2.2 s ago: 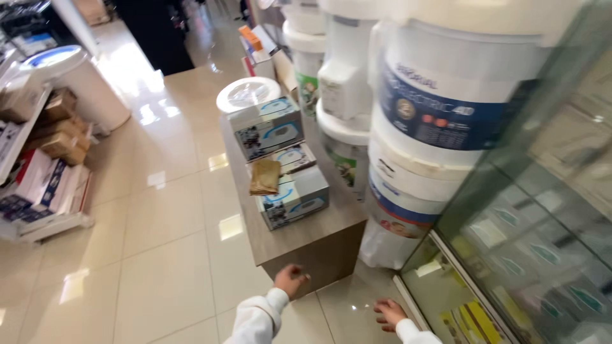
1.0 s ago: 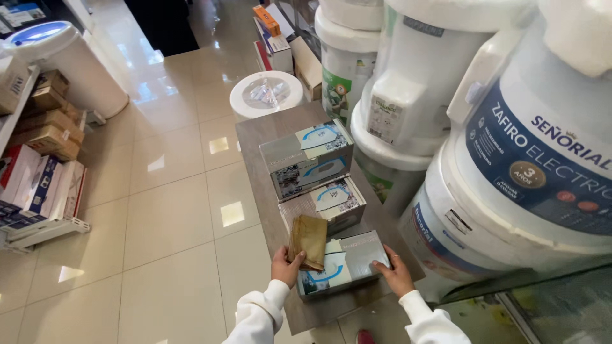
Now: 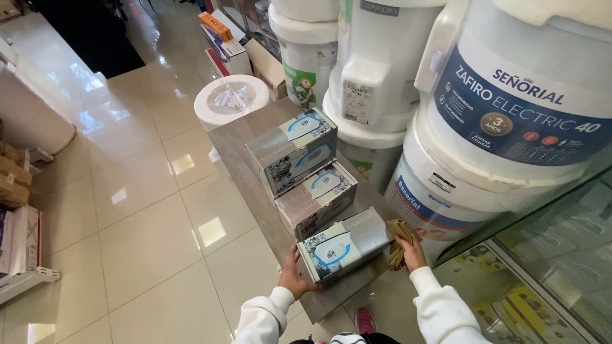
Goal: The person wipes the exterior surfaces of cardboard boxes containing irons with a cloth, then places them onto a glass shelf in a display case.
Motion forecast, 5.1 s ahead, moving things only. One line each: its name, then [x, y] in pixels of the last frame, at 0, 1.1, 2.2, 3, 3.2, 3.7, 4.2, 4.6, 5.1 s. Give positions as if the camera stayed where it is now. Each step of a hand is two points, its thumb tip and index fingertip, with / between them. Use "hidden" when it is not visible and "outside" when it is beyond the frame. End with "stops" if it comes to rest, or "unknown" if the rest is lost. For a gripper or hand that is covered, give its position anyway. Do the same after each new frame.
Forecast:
grey and blue iron box: [346, 247] [318, 175] [313, 175] [320, 168] [320, 173] [312, 176] [317, 176] [319, 188] [314, 183]
folded tan cloth: [400, 241] [343, 146] [335, 147] [283, 175] [301, 166] [348, 149] [364, 173] [360, 169] [344, 157]
left hand: [322, 286]/[294, 239] [299, 214]/[267, 175] [300, 215]/[269, 177] [281, 209]/[264, 183] [299, 216]/[263, 181] [298, 222]/[264, 183] [296, 220]/[263, 187] [275, 195]/[271, 205] [268, 174]/[279, 199]
right hand: [398, 235]/[400, 228] [334, 148]/[342, 124] [315, 174]/[318, 147] [267, 221]/[266, 186] [286, 209]/[282, 176] [342, 160]/[342, 137] [366, 144]/[355, 147] [343, 149]/[354, 152] [319, 177]/[330, 150]

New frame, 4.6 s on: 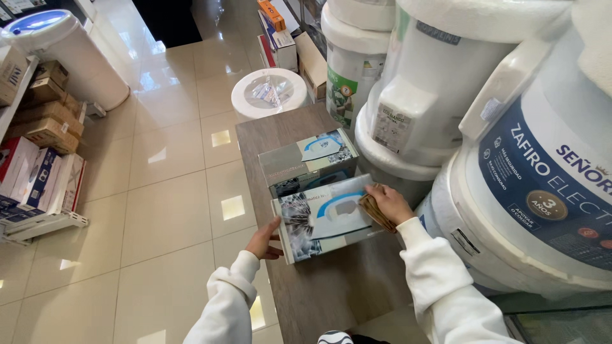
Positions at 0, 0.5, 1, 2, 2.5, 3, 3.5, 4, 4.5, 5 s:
grey and blue iron box: [327, 220] [320, 218] [324, 213] [323, 216] [324, 215] [325, 217] [328, 220] [335, 220] [322, 210] [328, 201]
folded tan cloth: [376, 211] [361, 196] [288, 209] [310, 199] [305, 211] [382, 220] [383, 228] [399, 211] [369, 183] [291, 195]
left hand: [280, 215]/[277, 220] [272, 200]/[284, 221] [251, 215]/[275, 199] [267, 211]/[278, 225] [270, 211]/[272, 218] [294, 253]/[268, 202] [294, 252]/[270, 204] [287, 228]/[279, 218] [279, 211]/[282, 217] [272, 209]/[275, 210]
right hand: [362, 184]/[376, 187] [329, 208]/[349, 181] [260, 248]/[271, 206] [275, 227]/[294, 192] [282, 252]/[287, 211] [372, 197]/[374, 192] [373, 206]/[371, 205] [378, 186]/[376, 191] [341, 199]/[353, 170] [263, 236]/[273, 195]

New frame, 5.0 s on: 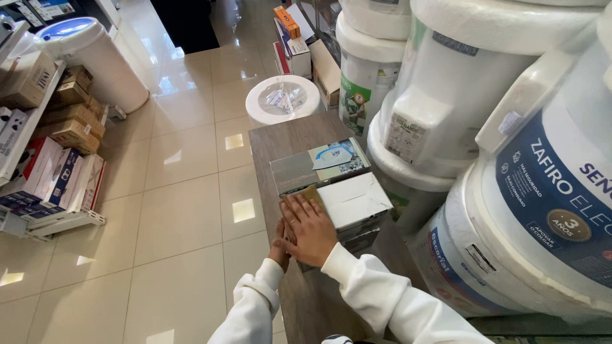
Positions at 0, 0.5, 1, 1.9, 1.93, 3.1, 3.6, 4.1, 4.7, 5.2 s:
grey and blue iron box: [338, 210] [330, 216] [332, 214] [328, 215] [329, 216] [329, 216] [306, 222] [300, 220] stops
folded tan cloth: [301, 204] [363, 190] [346, 192] [370, 192] [372, 192] [341, 279] [382, 196] [309, 192] [324, 198] [285, 191]
left hand: [281, 217]/[285, 217] [280, 213]/[283, 219] [280, 215]/[284, 218] [280, 215]/[283, 219] [281, 215]/[283, 219] [359, 258]/[315, 201] [329, 261]/[252, 204] [330, 261]/[264, 218] [332, 259]/[255, 210] [332, 258]/[256, 208]
right hand: [272, 244]/[282, 202] [336, 215]/[346, 182] [306, 213]/[328, 184] [347, 206]/[365, 178] [351, 204]/[370, 176] [338, 261]/[345, 245] [375, 213]/[390, 178] [277, 223]/[279, 179] [305, 241]/[303, 188] [264, 250]/[259, 192]

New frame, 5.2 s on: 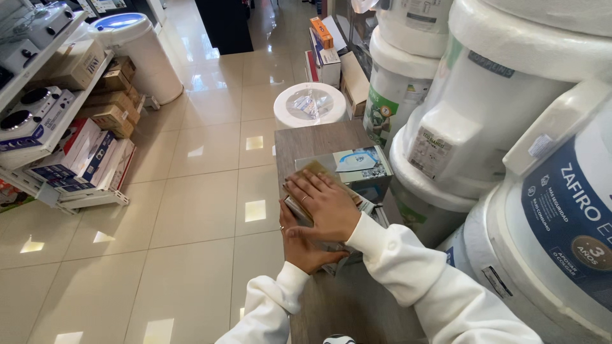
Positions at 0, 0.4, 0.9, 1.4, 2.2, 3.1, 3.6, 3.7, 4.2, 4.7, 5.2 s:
grey and blue iron box: [323, 214] [327, 217] [355, 216] [374, 232] [357, 241] [355, 241] [355, 241] [354, 242] [355, 240] [351, 240] [358, 237]
folded tan cloth: [312, 186] [324, 208] [379, 196] [437, 213] [408, 257] [367, 230] [378, 235] [396, 228] [359, 223] [391, 216] [331, 219]
left hand: [350, 257]/[282, 200] [345, 262]/[285, 203] [367, 273]/[318, 200] [339, 287]/[314, 221] [321, 290]/[319, 240] [320, 290]/[304, 226] [319, 290]/[302, 224] [321, 289]/[301, 224] [320, 289]/[298, 221] [321, 288]/[301, 219] [323, 284]/[306, 221]
right hand: [286, 239]/[287, 184] [308, 269]/[300, 209] [365, 241]/[375, 173] [422, 238]/[431, 194] [410, 231]/[404, 220] [337, 246]/[357, 213] [351, 264]/[369, 223] [365, 247]/[387, 212] [312, 245]/[335, 206] [375, 225]/[387, 199] [310, 244]/[315, 210]

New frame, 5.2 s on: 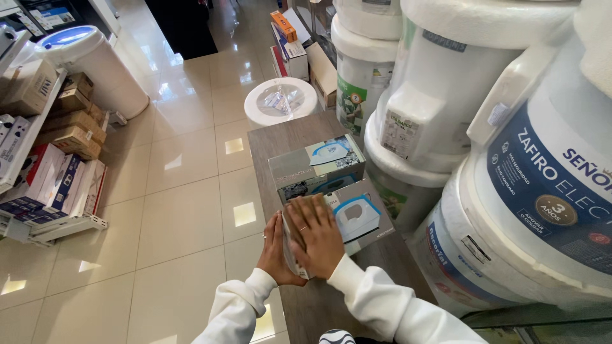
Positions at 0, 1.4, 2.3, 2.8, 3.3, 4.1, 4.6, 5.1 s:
grey and blue iron box: [338, 226] [317, 230] [321, 229] [318, 217] [319, 214] [319, 215] [312, 210] [321, 212]
folded tan cloth: [308, 212] [363, 222] [352, 208] [324, 189] [306, 215] [308, 202] [337, 223] [337, 258]
left hand: [310, 276]/[284, 217] [327, 279]/[294, 217] [319, 276]/[284, 205] [325, 264]/[274, 189] [324, 260]/[274, 188] [321, 258]/[278, 186] [302, 221]/[290, 189] [305, 204]/[301, 182]
right hand: [290, 240]/[290, 205] [356, 202]/[351, 197] [354, 212]/[352, 207] [317, 212]/[313, 177] [283, 261]/[286, 207] [281, 248]/[286, 194] [321, 254]/[329, 222] [325, 260]/[349, 249]

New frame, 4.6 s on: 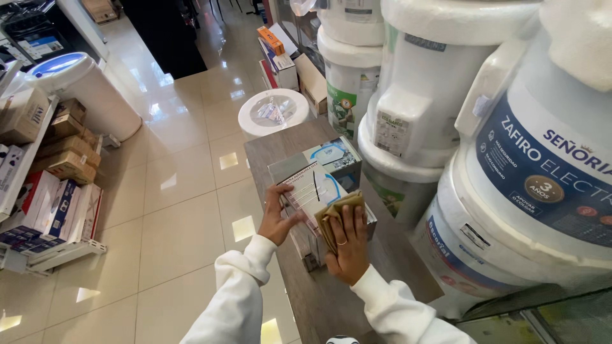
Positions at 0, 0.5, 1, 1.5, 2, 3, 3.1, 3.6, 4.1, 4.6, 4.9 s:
grey and blue iron box: [316, 205] [324, 208] [322, 206] [320, 205] [321, 207] [313, 204] [314, 205] [287, 228] [283, 244] [316, 272] outside
folded tan cloth: [340, 216] [342, 254] [344, 235] [318, 244] [325, 259] [346, 215] [353, 211] [346, 210] [354, 213] stops
left hand: [306, 217]/[293, 188] [308, 201]/[302, 180] [311, 200]/[302, 178] [312, 200]/[303, 177] [311, 203]/[302, 179] [302, 200]/[278, 187] [304, 200]/[278, 189] [251, 236]/[254, 220] [229, 259]/[235, 246] [253, 279]/[255, 262] [309, 316]/[315, 301]
right hand: [328, 247]/[333, 215] [331, 256]/[353, 245] [350, 227]/[359, 225] [313, 249]/[340, 231] [355, 231]/[350, 238] [339, 237]/[350, 212] [358, 233]/[363, 210] [346, 228]/[341, 224] [325, 228]/[326, 210] [371, 266]/[380, 237] outside

